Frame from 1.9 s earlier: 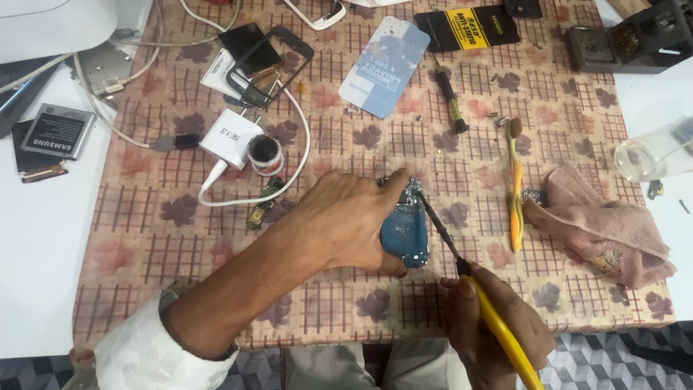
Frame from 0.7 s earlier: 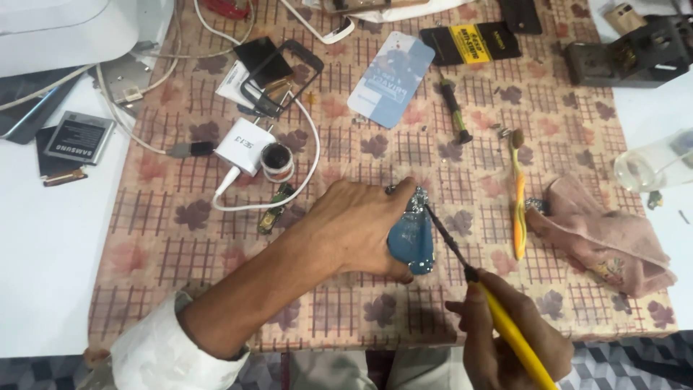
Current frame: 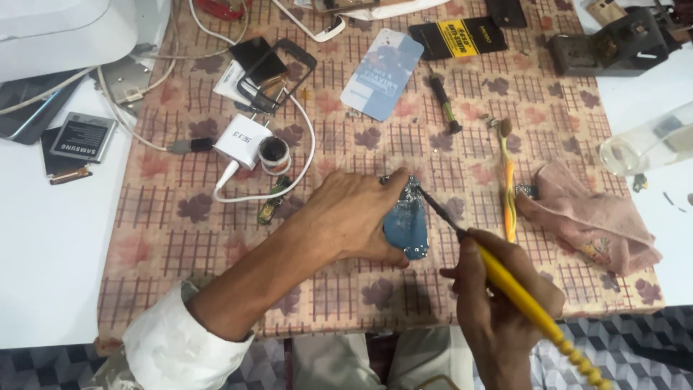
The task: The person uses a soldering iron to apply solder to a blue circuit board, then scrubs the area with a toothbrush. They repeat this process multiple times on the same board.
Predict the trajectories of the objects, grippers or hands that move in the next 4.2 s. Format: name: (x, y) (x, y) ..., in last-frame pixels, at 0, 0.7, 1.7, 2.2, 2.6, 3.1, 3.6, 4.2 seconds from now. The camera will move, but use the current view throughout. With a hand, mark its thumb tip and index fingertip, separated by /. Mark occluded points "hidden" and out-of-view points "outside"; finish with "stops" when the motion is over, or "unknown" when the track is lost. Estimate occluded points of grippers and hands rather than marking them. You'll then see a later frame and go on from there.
blue circuit board: (407, 219) (405, 222) (406, 222) (408, 220) (422, 202) (423, 225) (420, 234) (424, 234)
yellow soldering iron: (494, 269) (495, 289) (502, 285) (624, 249) (616, 259) (594, 240) (562, 253) (593, 244)
left hand: (401, 273)/(393, 172) (400, 276)/(394, 170) (402, 273)/(399, 169) (402, 275)/(399, 165) (426, 256)/(411, 158) (435, 292)/(414, 180) (404, 263)/(408, 158) (389, 288)/(407, 201)
right hand: (467, 259)/(470, 245) (478, 261)/(478, 250) (480, 251)/(476, 243) (650, 258)/(608, 244) (633, 254)/(604, 245) (605, 250)/(580, 240) (564, 257)/(547, 248) (579, 239)/(574, 233)

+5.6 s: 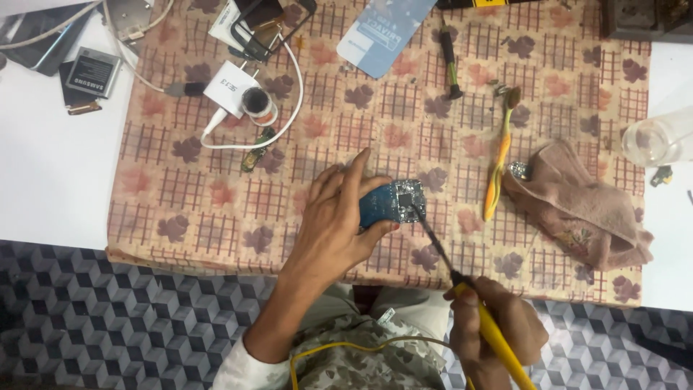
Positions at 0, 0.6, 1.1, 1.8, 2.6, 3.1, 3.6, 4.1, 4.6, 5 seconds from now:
yellow soldering iron: (480, 312) (482, 303) (501, 303) (499, 292) (501, 299) (498, 286) (522, 307) (513, 300) stops
left hand: (394, 225)/(362, 146) (395, 224)/(363, 147) (394, 223)/(364, 147) (393, 223)/(365, 146) (395, 224)/(365, 148) (395, 226)/(372, 150) (369, 232)/(399, 161) stops
right hand: (477, 276)/(478, 277) (483, 278)/(476, 279) (508, 292)/(500, 291) (507, 277)/(497, 282) (500, 277)/(493, 283) (485, 267)/(484, 271) (524, 289)/(512, 288) (512, 279)/(503, 275) (506, 290)/(507, 291) (499, 281)/(531, 277)

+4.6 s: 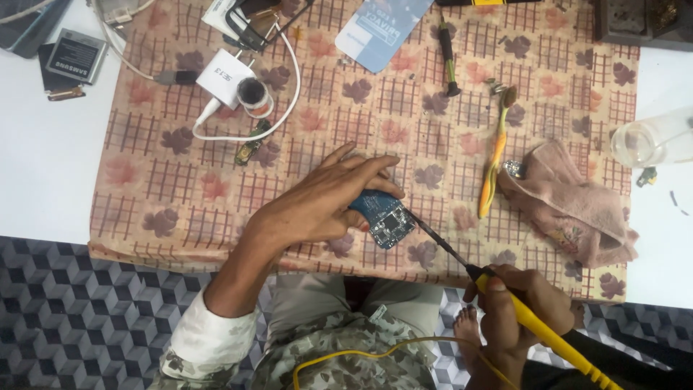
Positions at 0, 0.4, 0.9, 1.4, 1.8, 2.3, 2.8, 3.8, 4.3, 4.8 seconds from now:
blue circuit board: (381, 214) (383, 215) (382, 212) (385, 209) (384, 210) (389, 213) (367, 208) (368, 202) (367, 199) (388, 190)
yellow soldering iron: (508, 300) (512, 301) (516, 291) (517, 283) (511, 273) (594, 281) (473, 149) stops
yellow and orange toothbrush: (497, 153) (497, 153) (497, 153) (497, 153) (497, 153) (497, 153) (499, 161) (411, 230) (413, 230) (395, 237)
left hand: (370, 230)/(400, 157) (370, 228)/(403, 157) (372, 228)/(400, 153) (371, 220)/(400, 153) (366, 221)/(398, 153) (378, 231)/(408, 152) (366, 233)/(332, 155) (364, 227)/(326, 149) (364, 227)/(325, 149) (358, 224)/(313, 147)
right hand: (503, 289)/(504, 290) (497, 280)/(528, 277) (499, 271)/(485, 277) (498, 278)/(491, 280) (468, 255)/(497, 242) (581, 248)/(569, 254) (492, 178)/(511, 157) (411, 255)/(408, 260) (413, 264)/(403, 225) (407, 271)/(398, 233)

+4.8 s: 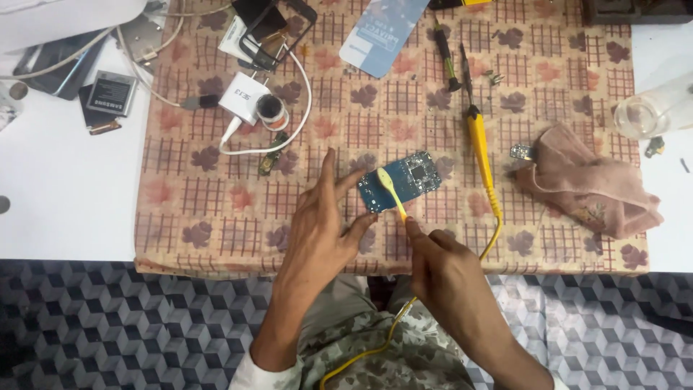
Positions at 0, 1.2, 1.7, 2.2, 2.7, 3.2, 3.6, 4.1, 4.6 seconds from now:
blue circuit board: (398, 182) (396, 186) (392, 189) (388, 190) (387, 192) (387, 201) stops
yellow and orange toothbrush: (409, 227) (436, 224) (440, 226) (471, 230) (451, 235) (441, 240) (429, 238) (432, 248) (414, 245)
left hand: (373, 218)/(327, 149) (377, 216)/(334, 146) (371, 218)/(336, 150) (363, 221)/(331, 150) (378, 219)/(335, 152) (385, 233)/(369, 186) (383, 232)/(369, 185) (380, 234)/(368, 187) (379, 237)/(367, 189)
right hand: (424, 258)/(412, 222) (445, 251)/(429, 219) (454, 254)/(434, 217) (493, 255)/(473, 233) (470, 252)/(450, 240) (445, 262)/(436, 239) (441, 263)/(427, 243) (447, 272)/(432, 236) (432, 273)/(421, 236)

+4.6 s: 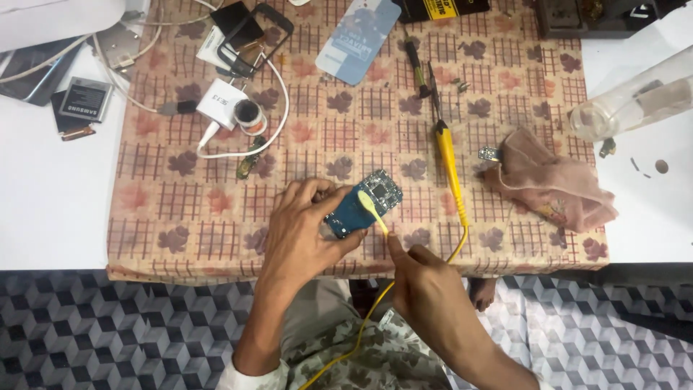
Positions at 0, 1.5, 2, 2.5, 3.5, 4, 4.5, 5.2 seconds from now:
yellow and orange toothbrush: (393, 244) (403, 216) (406, 212) (414, 235) (422, 258) (424, 250) (411, 228) (504, 161)
left hand: (358, 236)/(345, 190) (354, 234)/(341, 189) (357, 236)/(344, 191) (364, 245)/(350, 200) (364, 243)/(346, 199) (364, 245)/(349, 205) (364, 243)/(350, 206) (356, 227)/(336, 195)
right hand: (411, 270)/(398, 233) (376, 268)/(400, 209) (407, 248)/(400, 213) (417, 265)/(404, 231) (433, 285)/(422, 239) (435, 283)/(424, 231) (431, 258)/(426, 214) (509, 189)/(502, 167)

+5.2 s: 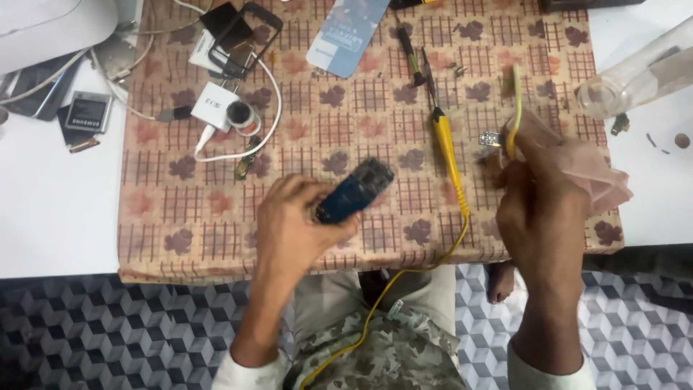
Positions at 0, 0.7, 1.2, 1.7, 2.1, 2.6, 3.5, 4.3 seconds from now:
blue circuit board: (353, 192) (268, 168) (333, 185) (348, 184) (343, 194) (345, 197) (351, 214) (350, 213)
yellow soldering iron: (443, 132) (494, 123) (484, 135) (473, 138) (473, 138) (517, 167) (496, 213) (501, 217)
yellow and orange toothbrush: (511, 143) (529, 149) (507, 159) (515, 126) (493, 116) stops
left hand: (352, 221)/(331, 190) (257, 195)/(274, 178) (329, 212)/(301, 174) (345, 206)/(330, 162) (349, 219)/(333, 169) (347, 222)/(337, 173) (346, 245)/(352, 199) (350, 246)/(350, 199)
right hand: (507, 175)/(500, 153) (507, 168)/(503, 155) (500, 171)/(494, 159) (532, 143)/(538, 105) (491, 165)/(451, 152) (511, 170)/(511, 153) (488, 202)/(478, 205) (479, 197)/(480, 209)

